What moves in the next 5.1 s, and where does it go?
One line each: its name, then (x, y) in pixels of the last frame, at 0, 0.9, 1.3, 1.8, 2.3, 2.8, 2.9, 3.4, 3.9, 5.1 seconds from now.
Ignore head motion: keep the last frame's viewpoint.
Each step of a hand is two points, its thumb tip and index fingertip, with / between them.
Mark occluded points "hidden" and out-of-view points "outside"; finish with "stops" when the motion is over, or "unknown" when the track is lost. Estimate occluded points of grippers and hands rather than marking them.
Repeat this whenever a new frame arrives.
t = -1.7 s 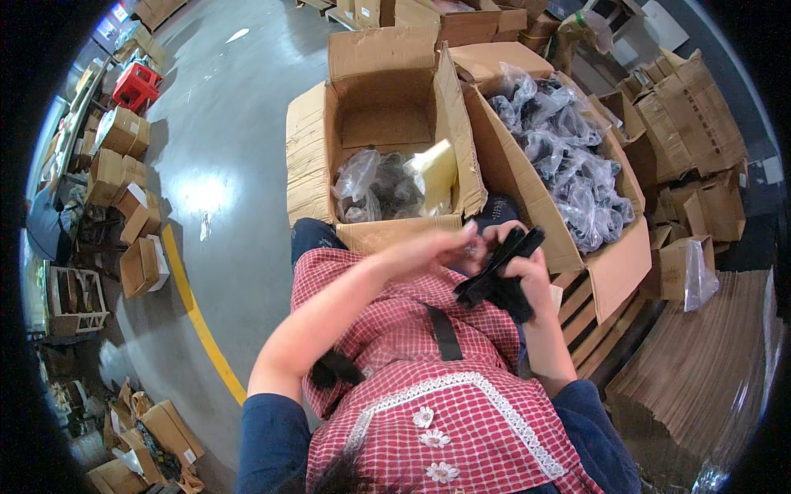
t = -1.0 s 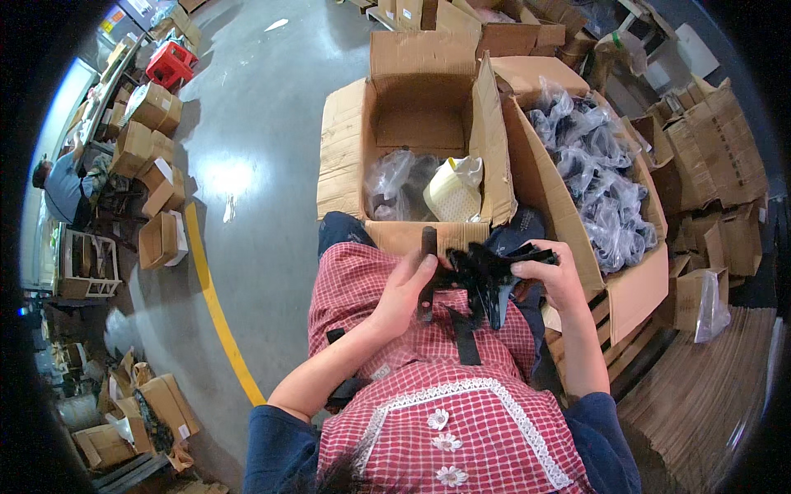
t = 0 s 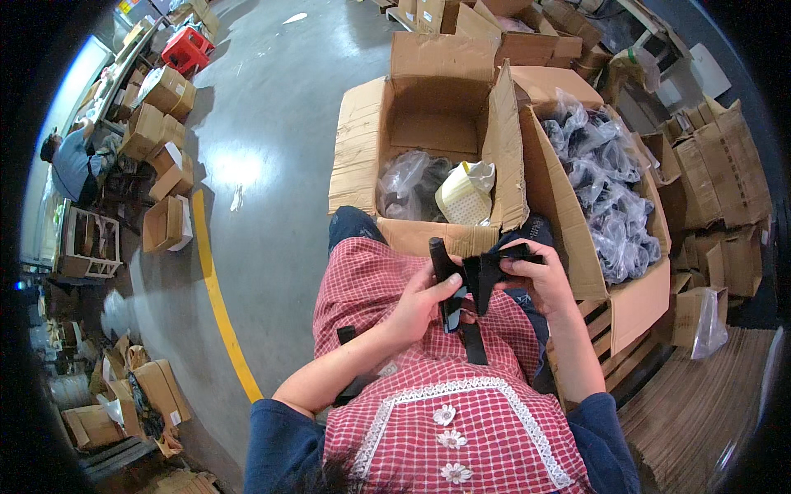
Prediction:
stack of black corner brackets: (476, 277) (464, 279) (451, 282) (446, 281) (465, 311) (469, 270) (470, 267) (473, 251) (549, 200) (494, 286)
clear plastic bag: (405, 178) (405, 178) (405, 178) (405, 178) (405, 178) (405, 178) (415, 172) (462, 107) (493, 244) (488, 301)
left hand: (455, 273)/(464, 264) (436, 252)/(468, 276) (431, 249)/(463, 273) (435, 256)/(467, 268) (460, 314)/(471, 304) (440, 200)/(441, 208) (417, 167)/(418, 168) (437, 149)/(433, 144) (470, 226)/(466, 221) (477, 275)/(483, 270)
right hand: (509, 264)/(502, 253) (515, 257)/(506, 244) (506, 297)/(504, 288) (469, 312)/(460, 296) (476, 290)/(461, 267) (491, 270)/(481, 262) (491, 267)/(481, 259) (495, 252)/(487, 242) (566, 220)/(573, 200) (489, 298)/(488, 272)

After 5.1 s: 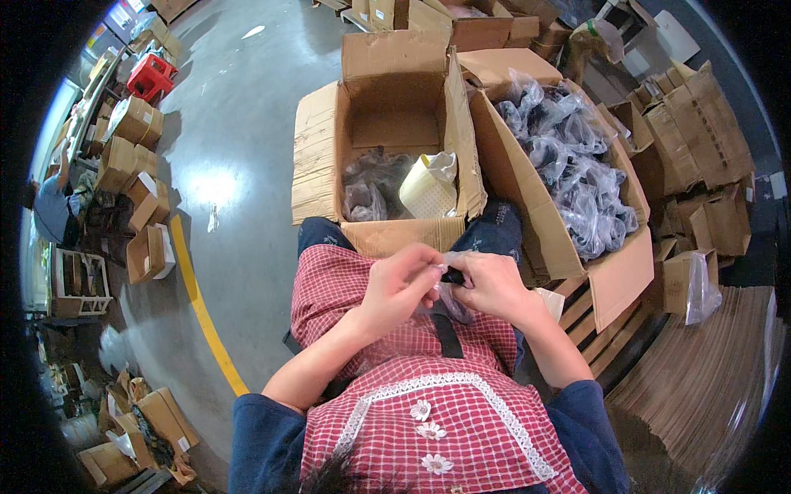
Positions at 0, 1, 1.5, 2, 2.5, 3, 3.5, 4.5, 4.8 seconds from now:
stack of black corner brackets: (452, 279) (487, 275) (591, 286) (598, 305) (661, 225) (628, 215) (622, 216) hidden hidden
clear plastic bag: (452, 294) (476, 276) (586, 285) (590, 308) (664, 219) (628, 211) (619, 214) hidden hidden
left hand: (432, 270)/(438, 264) (496, 301)/(511, 296) (443, 313)/(458, 305) (440, 320)/(448, 315) (413, 293)/(423, 291) (396, 294)/(405, 293) (403, 291)/(409, 291) (394, 262)/(393, 248) (409, 242)/(408, 229)
right hand: (450, 291)/(446, 265) (474, 275)/(470, 249) (636, 262)/(623, 269) (654, 289)/(639, 310) (678, 223)/(686, 223) (625, 203)/(629, 193) (637, 205)/(634, 195) (544, 135)/(538, 113) (390, 148)/(387, 141)

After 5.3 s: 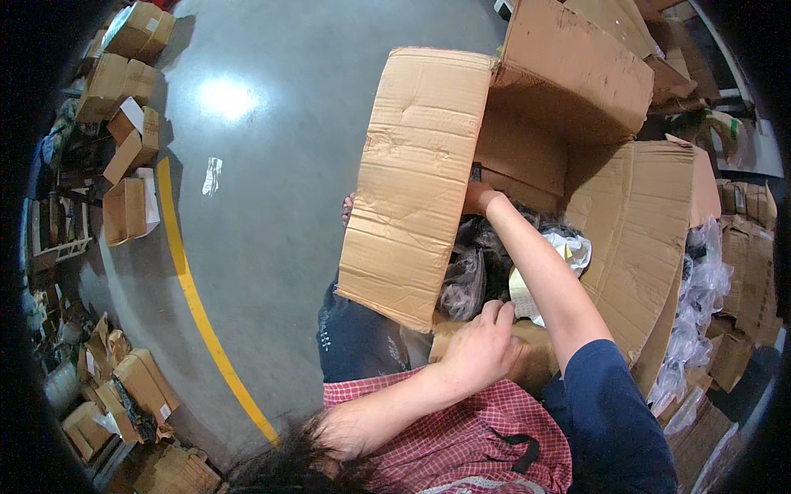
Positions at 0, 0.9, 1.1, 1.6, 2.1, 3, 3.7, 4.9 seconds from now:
stack of black corner brackets: hidden hidden hidden (494, 166) (490, 270) (528, 296) (541, 267) (540, 334)
clear plastic bag: hidden hidden hidden (492, 169) (486, 267) (522, 302) (530, 300) (502, 307)
left hand: (511, 340)/(509, 306) (493, 297)/(489, 286) (490, 285)/(485, 271) (486, 284)/(487, 274) (498, 279)/(498, 269) (510, 285)/(503, 285) (512, 286)/(493, 285) (532, 376)/(533, 346)
right hand: (442, 219)/(432, 194) (506, 201)/(496, 189) (484, 208)/(474, 195) (496, 176)/(495, 167) (484, 343)/(484, 297) (563, 308)/(555, 281) (565, 283)/(569, 256) (518, 329)/(500, 326)

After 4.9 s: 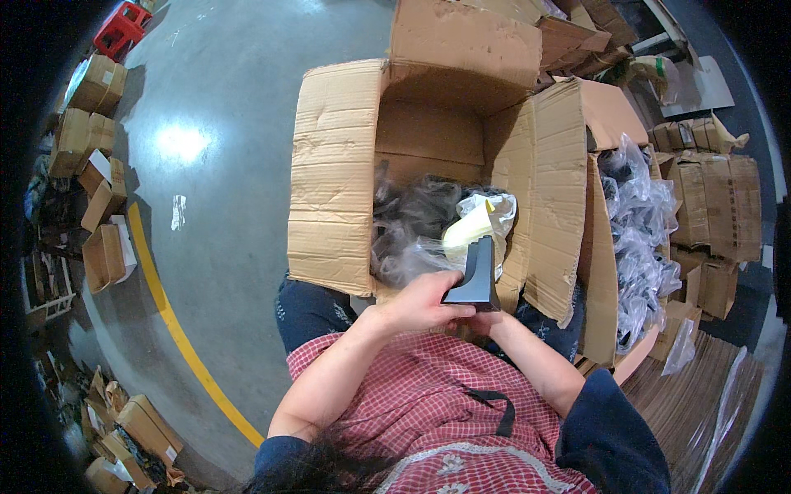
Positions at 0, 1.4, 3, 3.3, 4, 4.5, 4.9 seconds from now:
yellow sticker sheet: (470, 235) (470, 239) (476, 430) (480, 424) (479, 449) (487, 457) (478, 469)
stack of black corner brackets: (476, 282) (413, 208) (420, 433) (429, 427) (432, 415) (446, 407) (449, 410)
left hand: (470, 314)/(466, 289) (415, 240)/(420, 250) (443, 465)/(450, 454) (450, 457)/(452, 451) (449, 439)/(456, 438) (463, 438)/(461, 442) (464, 439)/(462, 442)
right hand: (459, 285)/(443, 287) (475, 219)/(481, 212) (467, 447)/(464, 434) (471, 440)/(470, 434) (479, 449)/(472, 452) (489, 419)/(491, 414) (494, 454)/(494, 446)

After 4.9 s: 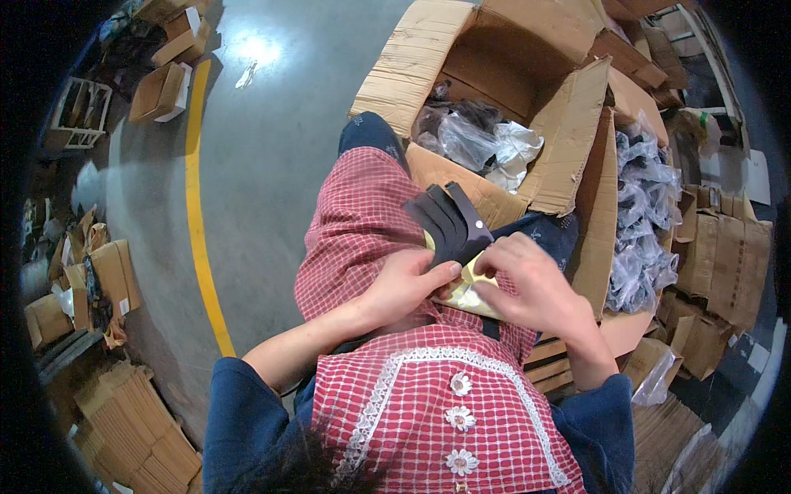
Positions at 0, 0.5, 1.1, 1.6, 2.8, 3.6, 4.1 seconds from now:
stack of black corner brackets: (451, 226) (452, 230) (461, 237) (466, 238) (461, 232) (468, 247) (459, 244)
left hand: (456, 267)/(448, 285) (458, 274)/(452, 287) (464, 283)/(455, 286) stops
right hand: (485, 287)/(488, 274) (493, 260)/(489, 229) (491, 248)/(472, 216) (495, 244)/(501, 230) (481, 276)/(484, 260) (494, 226)/(503, 189) (479, 265)/(483, 253)

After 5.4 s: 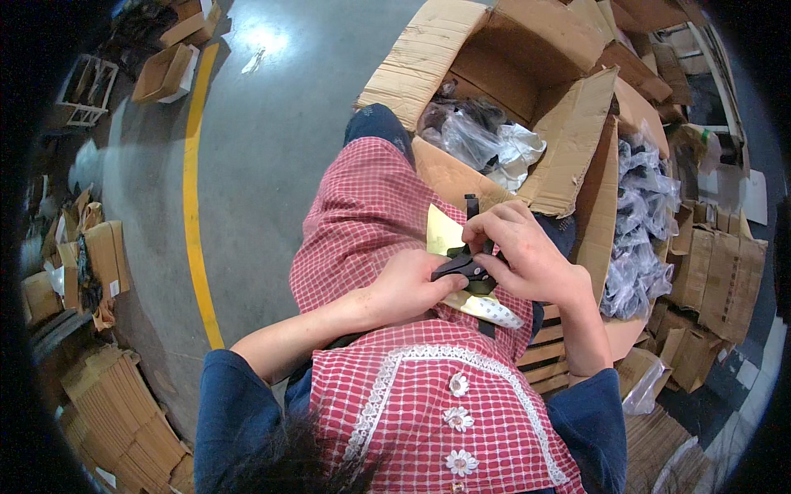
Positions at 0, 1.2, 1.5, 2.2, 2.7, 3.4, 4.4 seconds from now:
yellow sticker sheet: (470, 294) (479, 288) (506, 272) (552, 99) stops
stack of black corner brackets: (467, 259) (471, 250) (457, 223) (467, 212) (487, 257) (502, 236) (469, 248)
left hand: (463, 282)/(456, 283) (456, 279)/(446, 281) (443, 240)/(443, 253) (457, 268)/(458, 234) (472, 223)/(490, 244) (465, 229)/(477, 205) (451, 208)/(479, 237)
right hand: (487, 258)/(477, 240) (503, 284)/(509, 274) (543, 286)/(544, 277) (472, 207)/(490, 171) (506, 256)/(511, 223) (526, 225)/(519, 215) (495, 241)/(495, 205)

